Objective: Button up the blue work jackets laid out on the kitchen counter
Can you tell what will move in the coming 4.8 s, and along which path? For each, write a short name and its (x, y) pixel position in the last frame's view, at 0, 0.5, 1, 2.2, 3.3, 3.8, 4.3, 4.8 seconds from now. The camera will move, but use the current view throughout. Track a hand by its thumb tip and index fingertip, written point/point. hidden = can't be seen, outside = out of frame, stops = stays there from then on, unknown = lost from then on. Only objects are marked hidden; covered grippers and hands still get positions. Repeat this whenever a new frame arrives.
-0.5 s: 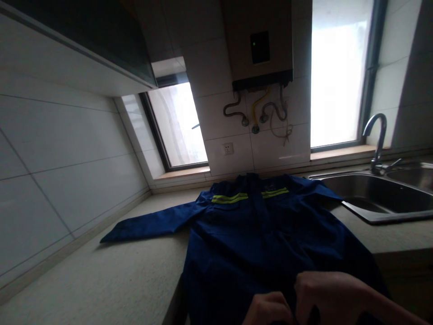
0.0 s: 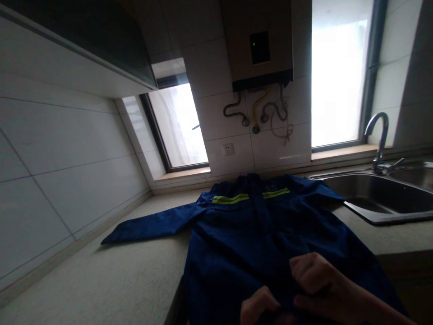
blue work jacket with yellow stripes: (264, 240) (264, 238) (257, 236) (258, 236) (260, 241) (265, 249) (265, 248) (270, 246)
left hand: (282, 315)/outside (258, 249)/(261, 251) (241, 212)/(244, 210) (255, 176)/(249, 180) (245, 182)/(254, 178) (252, 200)/(258, 203) (252, 190)/(256, 184) (273, 222)/(278, 221)

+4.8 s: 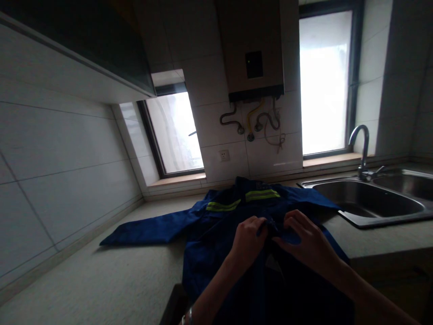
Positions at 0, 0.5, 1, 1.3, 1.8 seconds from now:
blue work jacket with yellow stripes: (264, 249) (268, 254) (255, 245) (255, 245) (245, 238)
left hand: (266, 226)/(271, 225) (269, 234)/(270, 232) (244, 210)/(246, 218) (225, 215)/(224, 225) (223, 217)/(223, 227)
right hand: (279, 235)/(284, 229) (288, 238)/(280, 238) (301, 314)/(294, 304) (258, 206)/(255, 203) (234, 192)/(242, 182)

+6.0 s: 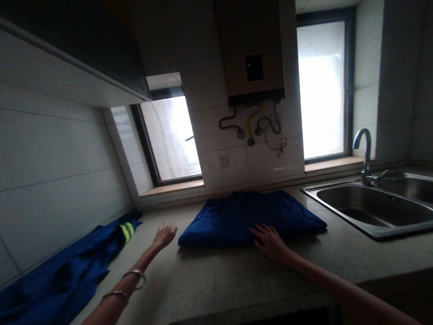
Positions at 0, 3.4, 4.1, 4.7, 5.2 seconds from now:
blue work jacket with yellow stripes: (252, 221) (258, 260) (261, 263) (264, 266) (267, 267)
left hand: (177, 229)/(176, 227) (170, 242)/(177, 235) (191, 214)/(194, 215) (277, 260)/(277, 235) (274, 245)/(279, 251)

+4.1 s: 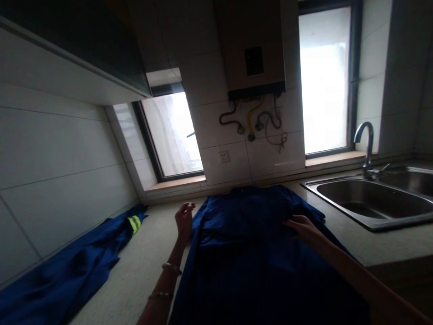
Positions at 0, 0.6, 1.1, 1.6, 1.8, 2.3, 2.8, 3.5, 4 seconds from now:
blue work jacket with yellow stripes: (257, 250) (259, 252) (262, 252) (262, 255) (261, 254) (261, 252) (261, 253) (262, 252) (265, 259)
left hand: (192, 207)/(196, 207) (272, 247)/(273, 225) (270, 234)/(275, 239) (266, 225)/(261, 241) (264, 222)/(259, 239) (223, 239)/(231, 239) (145, 212)/(139, 217) (241, 223)/(238, 223) (275, 235)/(273, 228)
right hand: (284, 223)/(282, 223) (263, 234)/(261, 229) (263, 241)/(261, 237) (263, 254)/(260, 254) (264, 252)/(264, 254) (304, 241)/(291, 260) (341, 242)/(334, 251) (316, 275)/(308, 274) (281, 267)/(283, 262)

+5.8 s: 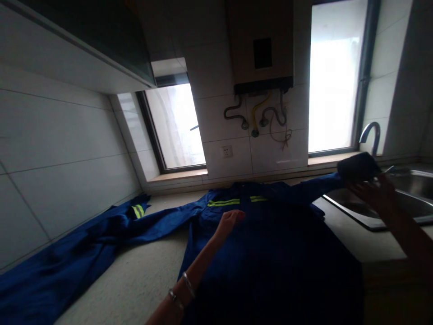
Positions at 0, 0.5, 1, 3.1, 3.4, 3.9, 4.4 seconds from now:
left hand: (239, 209)/(246, 215) (222, 227)/(217, 216) (274, 226)/(271, 215) unknown

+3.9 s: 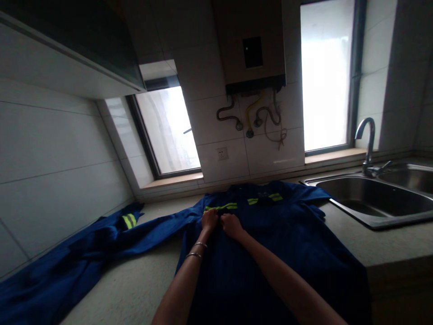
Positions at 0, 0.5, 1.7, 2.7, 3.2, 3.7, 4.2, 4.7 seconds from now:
blue work jacket with yellow stripes: (256, 248) (254, 246) (253, 244) (253, 246) (254, 248) (259, 255) (260, 264) (263, 266)
left hand: (215, 213)/(216, 214) (213, 208)/(216, 215) (240, 205)/(240, 201) (239, 205)/(239, 203) (234, 207)/(234, 204) (239, 217)/(237, 205) (274, 271)/(274, 245) (275, 286)/(274, 287)
right hand: (224, 222)/(223, 223) (230, 208)/(229, 205) (244, 202)/(241, 201) (248, 194)/(247, 201) (246, 290)/(243, 284) (281, 299)/(279, 306) (298, 207)/(295, 203) (286, 292)/(273, 272)

